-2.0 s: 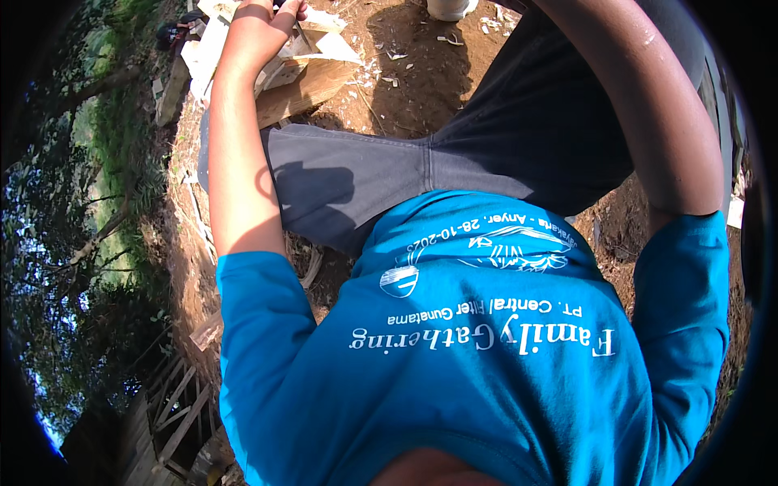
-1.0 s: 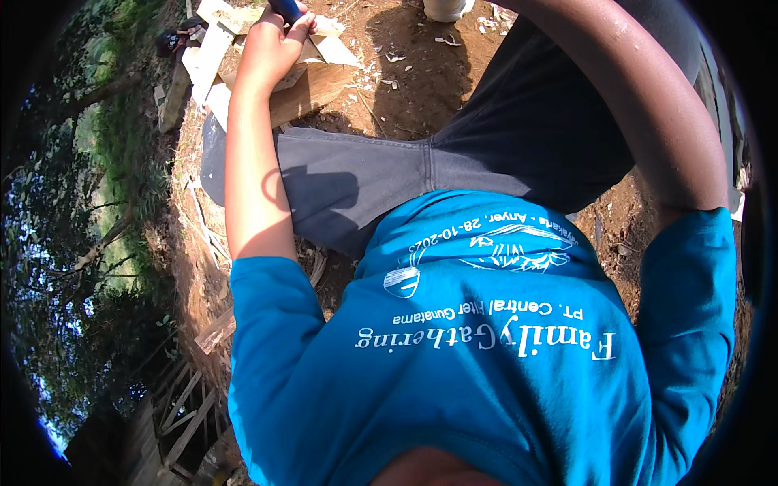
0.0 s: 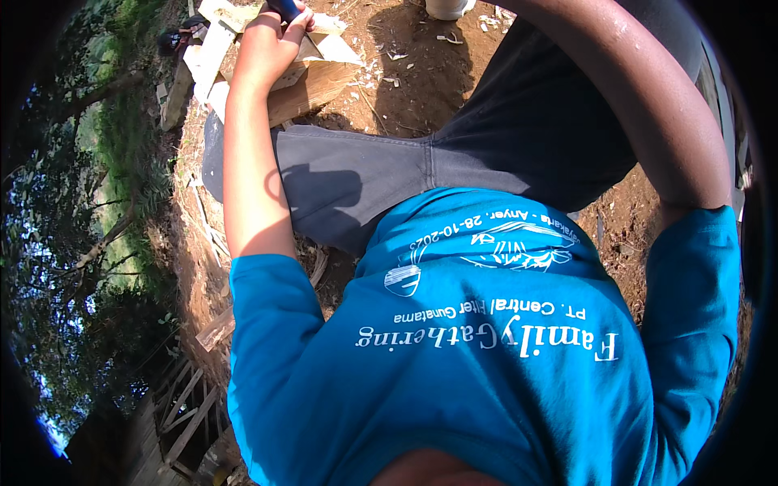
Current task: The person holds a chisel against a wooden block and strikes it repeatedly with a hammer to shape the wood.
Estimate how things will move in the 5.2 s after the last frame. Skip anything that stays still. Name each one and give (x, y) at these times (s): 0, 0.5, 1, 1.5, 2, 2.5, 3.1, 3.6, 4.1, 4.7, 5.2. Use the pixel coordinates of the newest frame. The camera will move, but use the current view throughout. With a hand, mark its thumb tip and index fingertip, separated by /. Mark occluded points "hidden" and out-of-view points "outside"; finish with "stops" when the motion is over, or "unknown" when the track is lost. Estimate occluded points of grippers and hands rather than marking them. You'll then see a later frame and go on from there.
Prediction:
blue-handled chisel: (297, 22) (315, 23) (317, 29) (295, 21) (303, 13) (302, 16) (309, 24) (301, 17) (303, 15) (290, 19) (285, 20)
left hand: (305, 13)/(295, 11) (322, 16)/(297, 20) (325, 20)/(314, 14) (297, 10)/(260, 10) (307, 7)/(272, 5) (300, 6)/outside (316, 15)/(286, 21) (305, 6)/(259, 1) (305, 11)/(267, 11) (296, 19)/(266, 28) (281, 17)/(263, 19)

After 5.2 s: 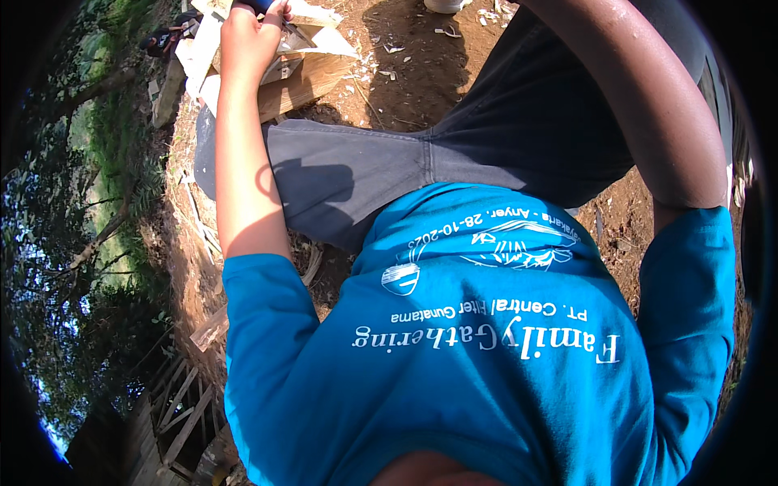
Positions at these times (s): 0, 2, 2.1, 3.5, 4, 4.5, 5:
blue-handled chisel: (275, 15) (296, 18) (292, 19) (308, 14) (303, 23) (320, 13) hidden
pale wooden frame assembly: (216, 39) (230, 40) (228, 42) (231, 41) (215, 86) (237, 108) (227, 107)
left hand: (271, 12)/(253, 15) (302, 12)/(296, 8) (294, 14)/(289, 10) (319, 10)/(292, 4) (306, 21)/(295, 10) (327, 15)/(314, 15) (321, 6)/(309, 8)

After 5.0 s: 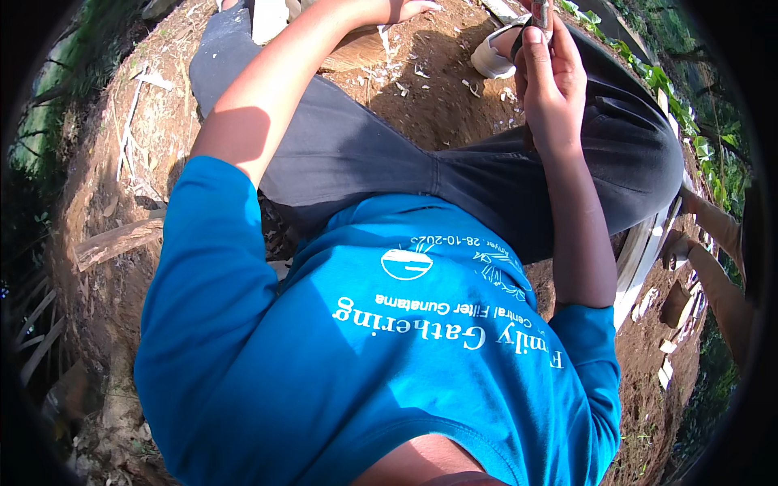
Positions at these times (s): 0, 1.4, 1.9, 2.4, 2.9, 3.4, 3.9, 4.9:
blue-handled chisel: hidden (409, 6) outside outside outside outside (405, 17) (398, 18)
wooden-handled hammer: (542, 24) (523, 13) (552, 20) (530, 14) (505, 16) (566, 29) (568, 18) (535, 123)
pale wooden frame assembly: (277, 17) outside outside outside outside (357, 18) (373, 20) outside
left hand: (429, 6)/outside (419, 14)/(412, 2) (433, 0)/outside (431, 6)/(398, 3) (429, 6)/(396, 5) outside outside outside
right hand: (526, 24)/outside (503, 29)/(507, 4) (532, 16)/outside (516, 20)/outside (500, 34)/(505, 11) (556, 22)/(543, 2) (554, 18)/outside (527, 8)/outside

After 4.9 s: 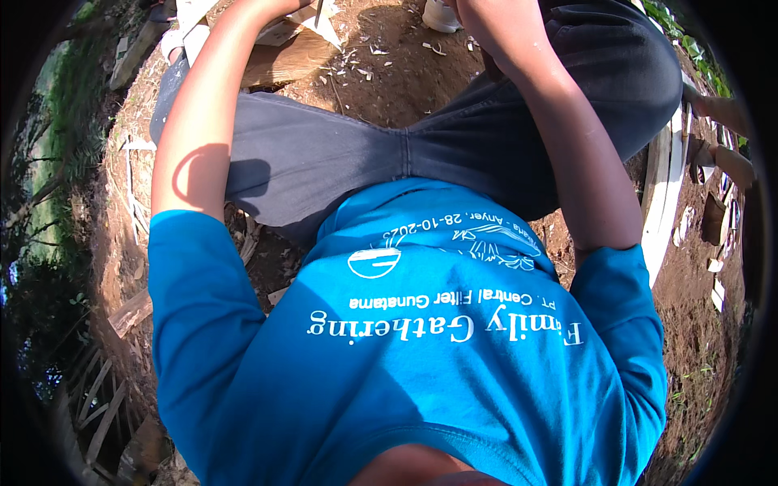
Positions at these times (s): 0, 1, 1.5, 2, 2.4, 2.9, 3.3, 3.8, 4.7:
pale wooden frame assembly: (213, 18) (220, 12) (217, 6) (213, 8) (221, 6) (224, 1) outside outside (226, 10)

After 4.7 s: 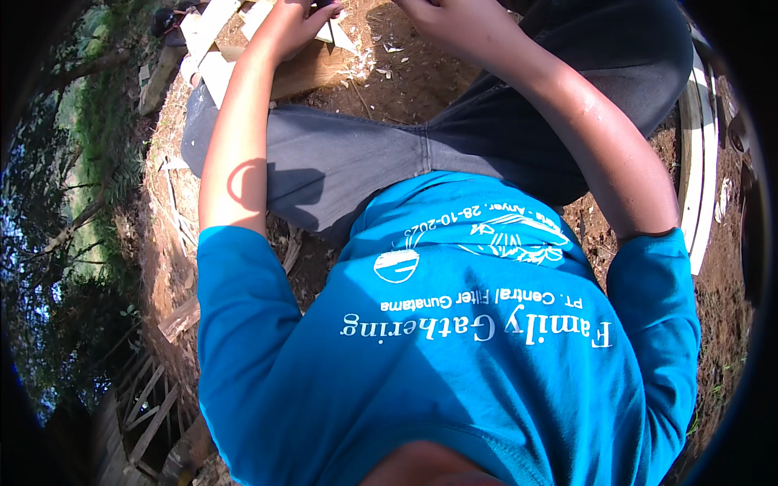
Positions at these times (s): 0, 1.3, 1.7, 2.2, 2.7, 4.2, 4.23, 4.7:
wooden-handled hammer: hidden hidden hidden hidden hidden (649, 260) (648, 259) (684, 269)
left hand: (334, 5)/outside outside outside outside (328, 3)/(320, 0) (324, 22)/outside (325, 21)/outside (327, 24)/(325, 3)
right hand: outside outside outside outside outside (703, 165)/(664, 113) (704, 167)/(667, 117) (731, 160)/(701, 98)

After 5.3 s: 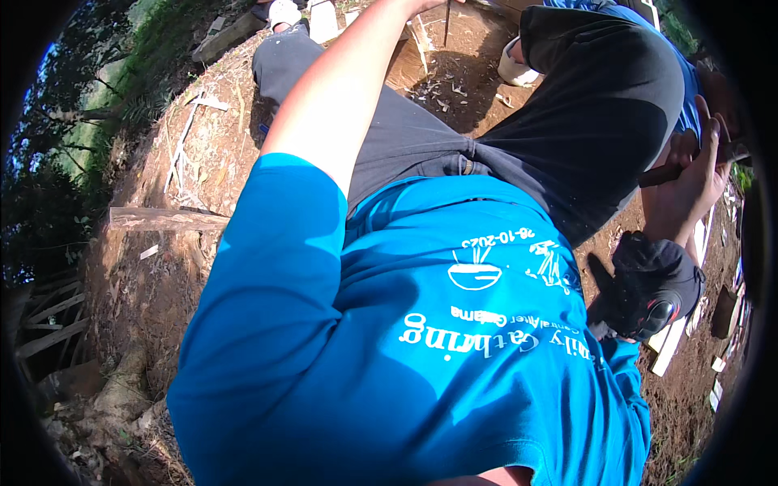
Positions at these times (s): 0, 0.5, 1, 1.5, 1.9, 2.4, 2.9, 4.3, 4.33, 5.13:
blue-handled chisel: (447, 17) (440, 6) (442, 15) (442, 15) (447, 18) (446, 18) (451, 20) (462, 6) (462, 6) outside
wooden-handled hammer: (693, 166) (741, 284) (746, 264) (704, 241) (651, 219) (626, 216) (628, 221) (674, 198) (681, 185) hidden
pale wooden frame assembly: (353, 22) (409, 1) outside outside outside outside outside outside outside outside
left hand: outside (450, 2)/outside (457, 14)/(445, 8) (454, 13)/(443, 9) (456, 16)/(447, 12) (456, 16)/(445, 11) (461, 16)/(445, 13) outside/(470, 6) outside/(468, 7) outside

